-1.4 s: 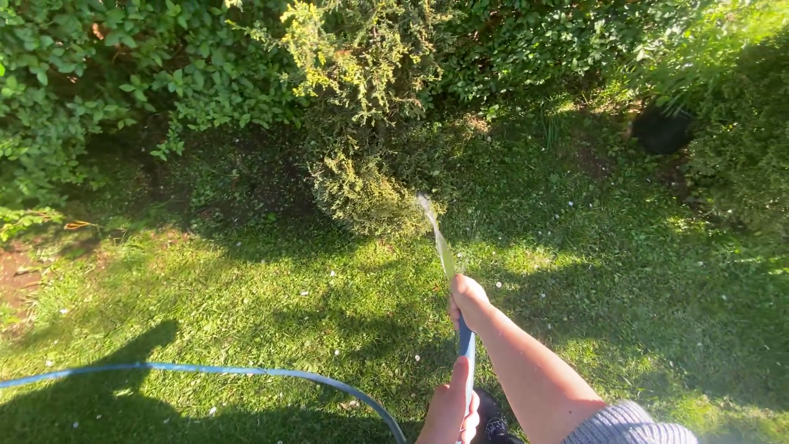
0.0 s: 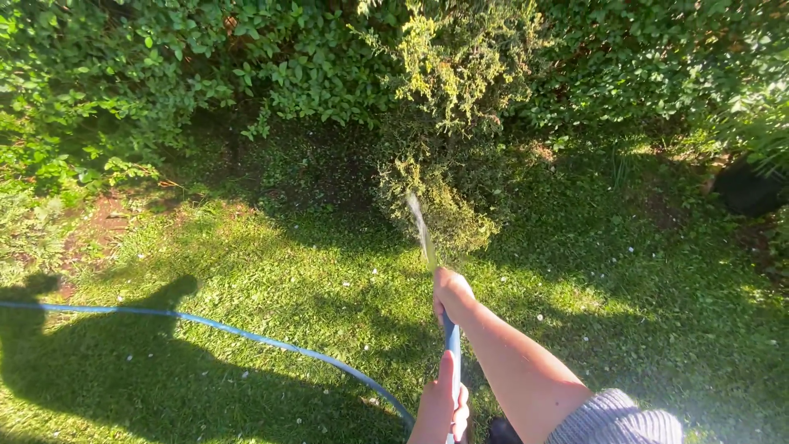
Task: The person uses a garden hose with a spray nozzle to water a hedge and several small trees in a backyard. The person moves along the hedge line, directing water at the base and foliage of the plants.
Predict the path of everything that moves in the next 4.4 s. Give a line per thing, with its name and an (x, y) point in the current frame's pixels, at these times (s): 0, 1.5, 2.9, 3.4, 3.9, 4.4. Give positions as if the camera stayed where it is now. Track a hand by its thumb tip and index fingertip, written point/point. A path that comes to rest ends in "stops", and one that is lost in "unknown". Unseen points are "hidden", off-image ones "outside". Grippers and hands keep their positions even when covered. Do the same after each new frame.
blue garden hose: (452, 338) (454, 336) (481, 327) (502, 349) (566, 340) (667, 320)
left hand: (448, 349)/(459, 403) (451, 347)/(460, 399) (479, 340)/(481, 395) (498, 362)/(495, 421) (568, 353)/(574, 408) (673, 331)/(682, 381)
right hand: (441, 276)/(435, 293) (447, 273)/(438, 295) (477, 268)/(469, 281) (506, 287)/(495, 304) (555, 282)/(551, 300) (652, 266)/(652, 281)

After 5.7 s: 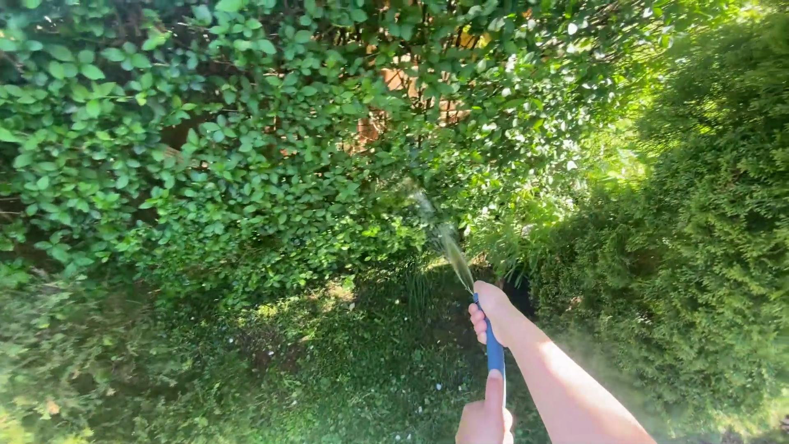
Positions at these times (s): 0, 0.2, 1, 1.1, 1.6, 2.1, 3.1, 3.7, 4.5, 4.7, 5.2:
blue garden hose: (494, 350) (534, 335) (593, 270) (567, 258) (471, 253) (354, 296) (368, 263) (487, 234) (551, 218) (530, 212) (434, 203)
left hand: (494, 368)/(519, 425) (536, 352)/(555, 406) (598, 287)/(618, 338) (573, 271)/(589, 324) (471, 269)/(494, 322) (350, 317)/(387, 374) (366, 291)/(390, 361) (487, 260)/(498, 337) (563, 249)/(562, 331) (542, 242)/(542, 327) (436, 237)/(448, 325)
right hand: (477, 288)/(475, 306) (513, 277)/(513, 291) (570, 201)/(570, 224) (547, 189)/(547, 211) (447, 182)/(446, 208) (312, 216)/(318, 246) (341, 165)/(342, 207) (476, 135)/(470, 168) (542, 116)/(538, 139) (518, 102)/(519, 129) (417, 93)/(417, 119)

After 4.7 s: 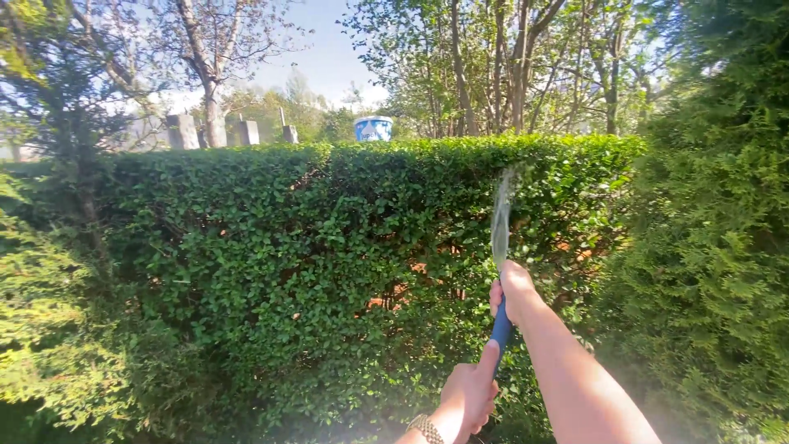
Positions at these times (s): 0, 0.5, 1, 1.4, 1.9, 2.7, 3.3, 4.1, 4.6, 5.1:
blue garden hose: (501, 328) (439, 316) (385, 316) (375, 314) (392, 314) (432, 309) (471, 309) (532, 331) (542, 334) (537, 343)
left hand: (493, 339)/(492, 392) (431, 330)/(433, 382) (376, 326)/(385, 380) (367, 328)/(374, 379) (385, 327)/(393, 379) (425, 325)/(429, 376) (463, 322)/(460, 377) (522, 343)/(519, 397) (532, 345)/(532, 396) (530, 350)/(530, 397)
right hand: (503, 267)/(500, 281) (439, 261)/(436, 273) (382, 260)/(376, 272) (370, 257)/(366, 272) (391, 255)/(383, 270) (432, 252)/(423, 264) (473, 248)/(467, 263) (541, 268)/(530, 284) (546, 274)/(539, 290) (542, 290)/(537, 302)

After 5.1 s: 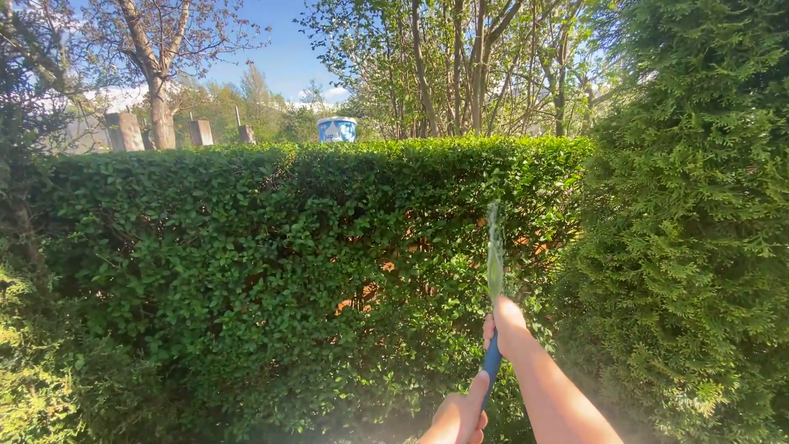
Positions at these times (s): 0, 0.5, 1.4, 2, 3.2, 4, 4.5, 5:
blue garden hose: (491, 360) (485, 386) outside outside outside outside outside outside
left hand: (482, 370)/(482, 422) (480, 392)/(475, 443) outside outside outside outside outside outside
right hand: (497, 303)/(492, 316) (498, 329)/(484, 346) (501, 396)/(493, 410) outside outside outside outside outside

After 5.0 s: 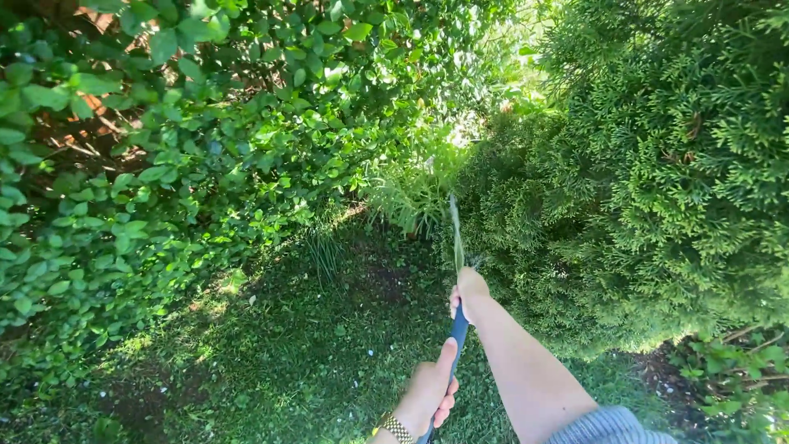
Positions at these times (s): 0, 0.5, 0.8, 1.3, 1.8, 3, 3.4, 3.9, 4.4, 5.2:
blue garden hose: (459, 328) (458, 320) (449, 309) (441, 302) (432, 309) (430, 339) (436, 354) (422, 345) (440, 361) (410, 355)
left hand: (452, 337)/(452, 389) (452, 328)/(451, 377) (443, 319)/(442, 366) (434, 312)/(430, 356) (420, 318)/(413, 362) (420, 347)/(405, 394) (425, 362)/(408, 408) (412, 356)/(397, 400) (429, 369)/(409, 418) (399, 364)/(384, 410)
right hand: (465, 271)/(458, 285) (467, 263)/(458, 277) (457, 257)/(450, 266) (455, 243)/(445, 256) (449, 261)/(441, 266) (457, 280)/(442, 295) (467, 298)/(450, 311) (447, 284)/(433, 299) (470, 306)/(456, 318) (436, 300)/(421, 312)

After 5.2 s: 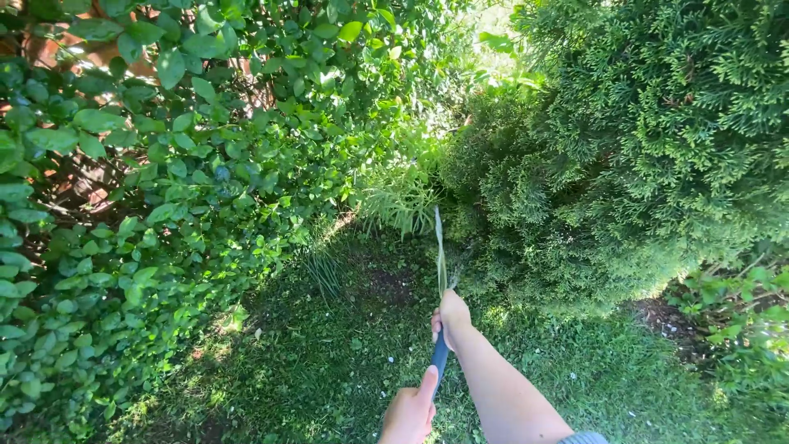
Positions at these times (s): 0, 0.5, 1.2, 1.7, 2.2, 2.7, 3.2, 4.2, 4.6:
blue garden hose: (440, 354) (497, 349) (483, 357) (438, 369) (441, 378) (494, 410) (561, 437) outside outside
left hand: (434, 365)/(432, 414) (494, 361)/(496, 413) (481, 369)/(491, 427) (436, 382)/(447, 434) (439, 394)/outside (492, 429)/outside outside outside outside
right hand: (449, 293)/(438, 308) (502, 286)/(492, 306) (476, 290)/(473, 309) (428, 296)/(424, 317) (436, 303)/(431, 328) (486, 337)/(484, 355) (553, 360)/(550, 381) (561, 426)/outside outside

